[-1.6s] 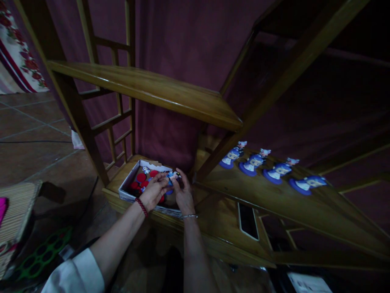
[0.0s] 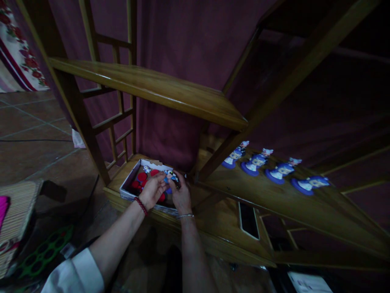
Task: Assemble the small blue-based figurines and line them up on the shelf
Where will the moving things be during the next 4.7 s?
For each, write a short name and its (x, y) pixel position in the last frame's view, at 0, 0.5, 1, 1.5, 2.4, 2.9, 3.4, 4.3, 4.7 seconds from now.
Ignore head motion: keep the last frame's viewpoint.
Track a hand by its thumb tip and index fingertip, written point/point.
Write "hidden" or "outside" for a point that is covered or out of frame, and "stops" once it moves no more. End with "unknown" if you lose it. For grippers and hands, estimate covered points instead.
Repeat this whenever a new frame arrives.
small cartoon figurine with light-blue base: (171, 177) (170, 178) (170, 178) (172, 211) outside hidden hidden outside outside
left hand: (167, 176)/(166, 174) (166, 176)/(166, 174) (165, 177)/(166, 175) (169, 208)/(168, 207) unknown
right hand: (171, 180)/(172, 171) (172, 179)/(171, 173) (170, 182)/(171, 174) (173, 214)/(174, 201) outside unknown

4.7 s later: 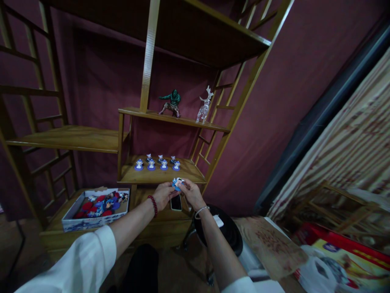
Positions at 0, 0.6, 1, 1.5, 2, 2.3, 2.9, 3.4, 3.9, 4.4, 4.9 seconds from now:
small cartoon figurine with light-blue base: (178, 184) (180, 184) (182, 180) (187, 177) (189, 173) (190, 170) (190, 165) (186, 162) stops
left hand: (178, 189)/(179, 184) (181, 190)/(182, 185) (182, 187)/(184, 182) (186, 183)/(188, 178) (182, 179)/(186, 176) (184, 181)/(189, 175) (187, 180)/(190, 178) stops
right hand: (178, 184)/(177, 181) (181, 185)/(178, 182) (181, 186)/(181, 179) (184, 183)/(185, 178) (186, 176)/(187, 174) (187, 174)/(188, 172) (187, 169)/(188, 167) (185, 166)/(186, 165) (184, 164)/(185, 163) (183, 163)/(184, 161) (184, 163)/(185, 158)

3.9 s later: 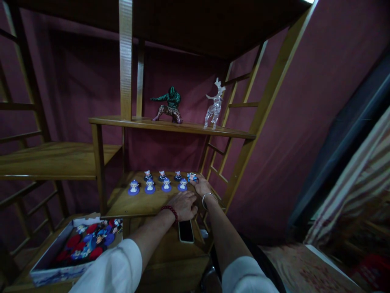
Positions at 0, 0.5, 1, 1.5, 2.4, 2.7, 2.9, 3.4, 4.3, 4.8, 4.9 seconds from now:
right hand: (191, 181)/(192, 179) (190, 180)/(191, 176) (191, 179)/(192, 172) (190, 180)/(193, 171) (190, 179)/(194, 172) (193, 178)/(195, 175) (192, 178)/(194, 175) (191, 180)/(194, 173) (197, 184)/(198, 173) (200, 193)/(198, 187) (201, 195)/(197, 189)

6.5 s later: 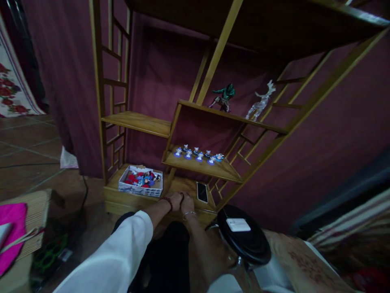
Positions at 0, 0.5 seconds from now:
left hand: (179, 205)/(184, 199) (158, 198)/(162, 196)
right hand: (181, 197)/(176, 193) (161, 195)/(158, 192)

